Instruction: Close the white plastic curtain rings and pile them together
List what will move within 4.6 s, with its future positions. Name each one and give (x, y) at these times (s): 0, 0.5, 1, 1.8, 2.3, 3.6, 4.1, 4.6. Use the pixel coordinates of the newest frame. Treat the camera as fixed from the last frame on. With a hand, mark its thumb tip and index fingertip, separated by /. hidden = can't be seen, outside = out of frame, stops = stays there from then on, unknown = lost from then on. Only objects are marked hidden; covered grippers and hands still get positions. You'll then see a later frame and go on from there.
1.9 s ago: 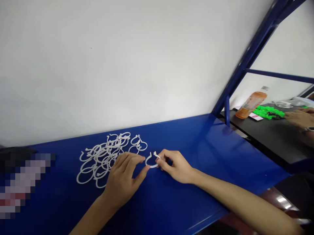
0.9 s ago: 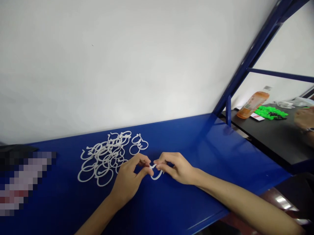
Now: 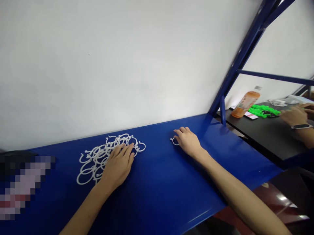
white plastic curtain ring: (134, 157) (136, 159) (150, 160) (152, 175) (153, 169) (154, 175) (169, 141) (173, 138)
white plastic curtain ring: (140, 147) (142, 154) (142, 153) (142, 153) (142, 153) (142, 153) (143, 154) (147, 155)
left hand: (133, 154)/(134, 144) (134, 153)/(136, 151) (151, 169)/(155, 172) (146, 166)/(148, 168) (148, 164)/(148, 163) (145, 165)/(148, 166) (144, 161)/(144, 156) (144, 161)/(147, 160)
right hand: (176, 136)/(174, 132) (158, 155)/(155, 150) (152, 158)/(153, 159) (152, 170)/(149, 168) (153, 163)/(151, 163) (153, 170)/(152, 170) (170, 138)/(168, 138) (174, 132)/(172, 130)

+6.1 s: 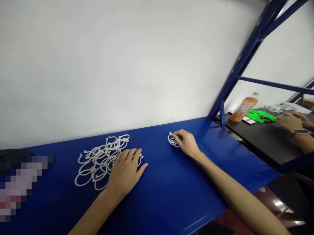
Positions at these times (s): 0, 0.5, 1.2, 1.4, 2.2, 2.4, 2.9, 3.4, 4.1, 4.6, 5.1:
white plastic curtain ring: (139, 159) (137, 161) (151, 165) (156, 166) (163, 150) (173, 138) (175, 138) (175, 138) (175, 138) (175, 138) hidden
white plastic curtain ring: hidden hidden hidden hidden hidden hidden (118, 159) (152, 169) (153, 167) (153, 177) (168, 141)
left hand: (145, 161)/(142, 150) (140, 162)/(139, 153) (156, 169)/(150, 163) (153, 166)/(149, 169) (137, 157)/(136, 153) (118, 159)/(124, 153) (121, 155)/(122, 155) (147, 164)/(149, 166) (150, 164)/(144, 169) (148, 166)/(145, 176) (133, 154)/(130, 150)
right hand: (173, 135)/(172, 137) (176, 133)/(176, 136) (154, 162)/(155, 165) (157, 161)/(154, 162) (164, 146)/(159, 145) (174, 134)/(170, 133) (173, 134)/(172, 132) (153, 168)/(150, 160) (155, 169)/(150, 166) (155, 173)/(154, 178) (169, 138)/(165, 136)

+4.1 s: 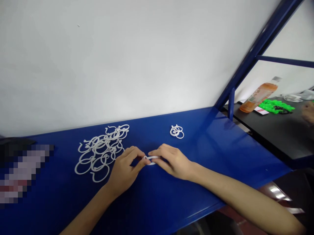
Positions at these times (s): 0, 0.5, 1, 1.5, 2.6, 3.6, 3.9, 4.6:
white plastic curtain ring: (152, 160) (152, 170) (169, 133) (175, 128) (170, 126) stops
white plastic curtain ring: hidden hidden hidden hidden (149, 158) (157, 156) (154, 154) (152, 171)
left hand: (148, 157)/(143, 161) (147, 158)/(144, 167) (132, 145)/(130, 141) (122, 147)/(125, 141) (147, 154)/(143, 154) (145, 155)/(150, 144) (147, 157)/(149, 154) (147, 159)/(147, 168)
right hand: (154, 162)/(149, 159) (154, 166)/(153, 170) (171, 129)/(166, 127) (178, 122)/(176, 124) (152, 160)/(150, 156) (156, 150)/(153, 149) (156, 152)/(152, 148) (155, 168)/(149, 169)

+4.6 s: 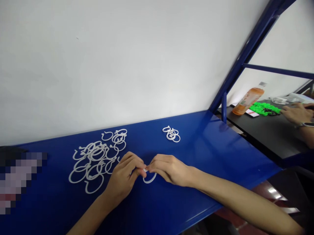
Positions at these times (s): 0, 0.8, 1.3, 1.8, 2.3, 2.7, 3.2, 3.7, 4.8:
white plastic curtain ring: (149, 176) (169, 134) (174, 128) (173, 129) (171, 130) (171, 130) (171, 130) hidden hidden
white plastic curtain ring: hidden (136, 165) (136, 165) (136, 160) (145, 161) (147, 166) (156, 148) (169, 127) (165, 127)
white plastic curtain ring: hidden hidden hidden hidden hidden hidden hidden (122, 146) (144, 167)
left hand: (144, 164)/(144, 173) (144, 167)/(142, 154) (139, 169)/(143, 156) (136, 163)/(143, 150) (136, 164)/(149, 155) (138, 161)/(144, 150) (136, 155)/(134, 146) (127, 152)/(126, 149) (140, 158)/(141, 154)
right hand: (152, 173)/(146, 174) (169, 130)/(168, 131) (173, 125)/(173, 126) (169, 128)/(166, 128) (149, 163)/(149, 156) (150, 162)/(148, 163) (159, 142)/(155, 142) (168, 124)/(167, 125) (145, 160)/(142, 161)

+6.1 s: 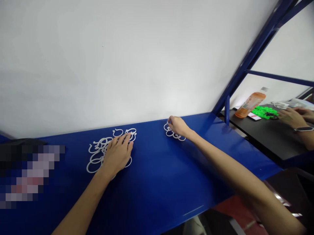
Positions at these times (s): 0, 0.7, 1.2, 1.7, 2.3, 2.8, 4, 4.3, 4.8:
white plastic curtain ring: hidden hidden hidden (159, 151) (157, 155) (156, 162) (154, 152) (150, 158) (186, 127)
left hand: (132, 142)/(130, 134) (131, 141)/(130, 141) (132, 140)/(130, 139) (154, 158)/(156, 156) (151, 150)/(148, 153) (154, 155)/(151, 158) (151, 151)/(149, 149) (151, 152)/(150, 152) (138, 144)/(135, 138)
right hand: (169, 124)/(169, 124) (170, 126)/(169, 126) (171, 123)/(170, 125) (160, 147)/(157, 145) (154, 164)/(154, 153) (157, 159)/(158, 161) (159, 151)/(161, 153) (157, 160)/(154, 159) (183, 128)/(181, 127)

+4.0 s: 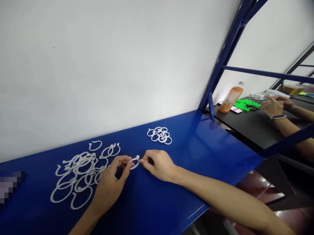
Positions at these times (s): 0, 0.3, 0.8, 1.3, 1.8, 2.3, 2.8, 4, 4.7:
white plastic curtain ring: (134, 163) (129, 172) (169, 130) (169, 134) (168, 134) (168, 134) (168, 134) (168, 134) hidden
white plastic curtain ring: (107, 152) (107, 152) (108, 154) (110, 156) (117, 155) (135, 163) (133, 164) (174, 130) (173, 135)
white plastic curtain ring: (114, 150) (114, 150) (114, 150) (114, 150) (122, 153) (114, 154) (114, 154) (116, 154) (122, 159)
left hand: (131, 163)/(130, 160) (131, 165)/(131, 163) (117, 157)/(114, 149) (114, 159)/(114, 158) (123, 161)/(124, 160) (134, 170)/(138, 169) (136, 168)/(134, 156) (126, 159)/(118, 150) (127, 160)/(122, 150)
right hand: (140, 161)/(144, 163) (138, 173)/(134, 172) (167, 131)/(165, 130) (174, 132)/(174, 134) (174, 128)/(173, 129) (141, 163)/(139, 158) (136, 169)/(138, 159) (174, 126)/(172, 126) (172, 131)/(175, 134)

